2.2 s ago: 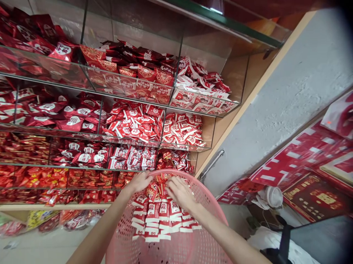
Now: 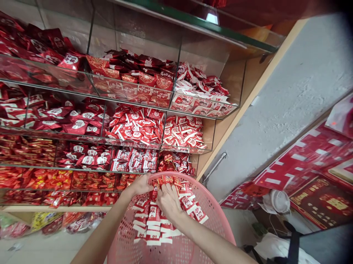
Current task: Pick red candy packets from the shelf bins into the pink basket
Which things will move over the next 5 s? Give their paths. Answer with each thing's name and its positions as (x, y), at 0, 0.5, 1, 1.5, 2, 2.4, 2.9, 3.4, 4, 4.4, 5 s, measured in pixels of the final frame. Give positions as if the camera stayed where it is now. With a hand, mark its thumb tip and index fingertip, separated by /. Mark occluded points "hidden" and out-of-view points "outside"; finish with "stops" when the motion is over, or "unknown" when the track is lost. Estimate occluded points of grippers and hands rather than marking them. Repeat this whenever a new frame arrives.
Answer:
pink plastic basket: (171, 230) (170, 229) (171, 228) (171, 232) (170, 235) (169, 238) (171, 236) (172, 236) (174, 235) (173, 236) (173, 229)
red candy packet with white ends: hidden hidden hidden (172, 133) (182, 173) (176, 192) (167, 212) (166, 212) (165, 209) hidden hidden
right hand: (160, 194)/(159, 195) (161, 193)/(159, 193) (171, 146)/(173, 150) (172, 130)/(172, 135) (192, 164)/(191, 168) (182, 182)/(182, 186) (168, 202)/(171, 203) (177, 208)/(171, 211) (165, 224)/(166, 210) (155, 228)/(156, 211) (149, 221)/(154, 207)

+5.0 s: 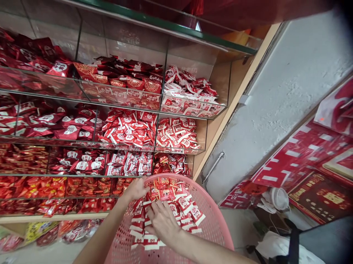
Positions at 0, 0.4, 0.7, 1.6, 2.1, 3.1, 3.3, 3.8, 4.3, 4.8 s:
red candy packet with white ends: hidden hidden (165, 138) (181, 140) (198, 202) (136, 206) (135, 206) (135, 212) (136, 210) (136, 209)
left hand: (148, 187)/(148, 183) (148, 187)/(149, 183) (148, 187)/(148, 182) (148, 187)/(148, 183) (148, 186)/(148, 182) (146, 180)/(147, 185) stops
right hand: (144, 225)/(150, 211) (167, 150)/(165, 146) (166, 142)/(162, 136) (180, 145)/(177, 134) (201, 204)/(200, 197) (136, 211)/(136, 210) (136, 210)/(136, 209) (135, 219)/(137, 214) (160, 166)/(160, 165) (182, 148)/(184, 139)

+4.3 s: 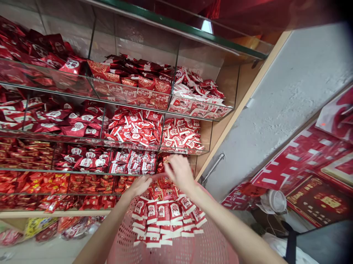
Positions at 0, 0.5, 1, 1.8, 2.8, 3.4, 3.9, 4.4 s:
red candy packet with white ends: hidden (187, 140) (190, 141) (148, 197) (144, 197) stops
red candy packet with white ends: hidden hidden hidden hidden hidden (190, 136) (193, 140) (162, 189)
right hand: (165, 166)/(165, 164) (186, 148)/(188, 139) (190, 143)/(192, 137) (155, 196)/(145, 193) (164, 170)/(159, 167) (186, 135)/(191, 128) (191, 142)/(195, 130) (163, 195)/(163, 180)

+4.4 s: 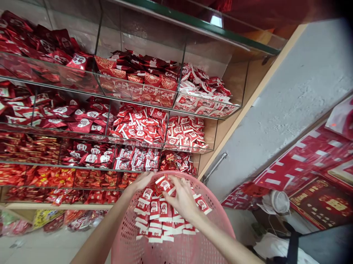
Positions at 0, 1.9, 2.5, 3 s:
red candy packet with white ends: (165, 186) (159, 198) hidden hidden
right hand: (166, 192)/(167, 177) (152, 213)/(156, 201) (152, 207)/(159, 197) (223, 217)/(224, 212)

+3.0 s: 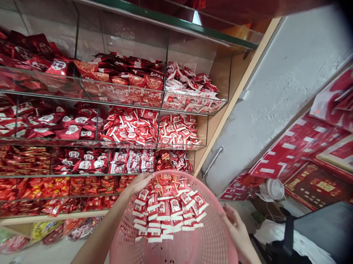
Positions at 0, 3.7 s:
pink plastic basket: (173, 229) (105, 243)
left hand: (154, 174)/(153, 181) (96, 185)/(96, 191)
right hand: (219, 210)/(220, 205) (163, 231)/(161, 230)

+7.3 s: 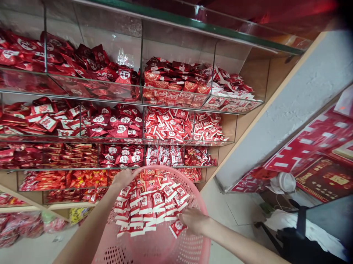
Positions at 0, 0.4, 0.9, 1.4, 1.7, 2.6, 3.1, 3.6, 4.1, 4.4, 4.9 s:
pink plastic basket: (153, 226) (154, 224) (154, 219) (156, 215) (156, 216) (153, 218) (150, 217) (149, 218) (151, 224) stops
red candy packet with round white logo: hidden hidden hidden (174, 124) (178, 124) (152, 167) (144, 168) (140, 169) (166, 196) (168, 215) (169, 237)
left hand: (140, 170)/(131, 176) (141, 170)/(131, 176) (140, 170)/(131, 178) (140, 169)/(131, 177) (140, 169)/(132, 177) (138, 172)/(133, 176) (138, 172)/(140, 175) (138, 175)/(138, 180) stops
right hand: (189, 235)/(184, 229) (188, 238)/(179, 237) (187, 137)/(186, 137) (172, 125)/(175, 125) (177, 123)/(178, 125) (158, 167)/(161, 170) (146, 170)/(152, 172) (143, 171)/(148, 172) (170, 191)/(169, 188) (178, 221)/(172, 226) (168, 228)/(163, 231)

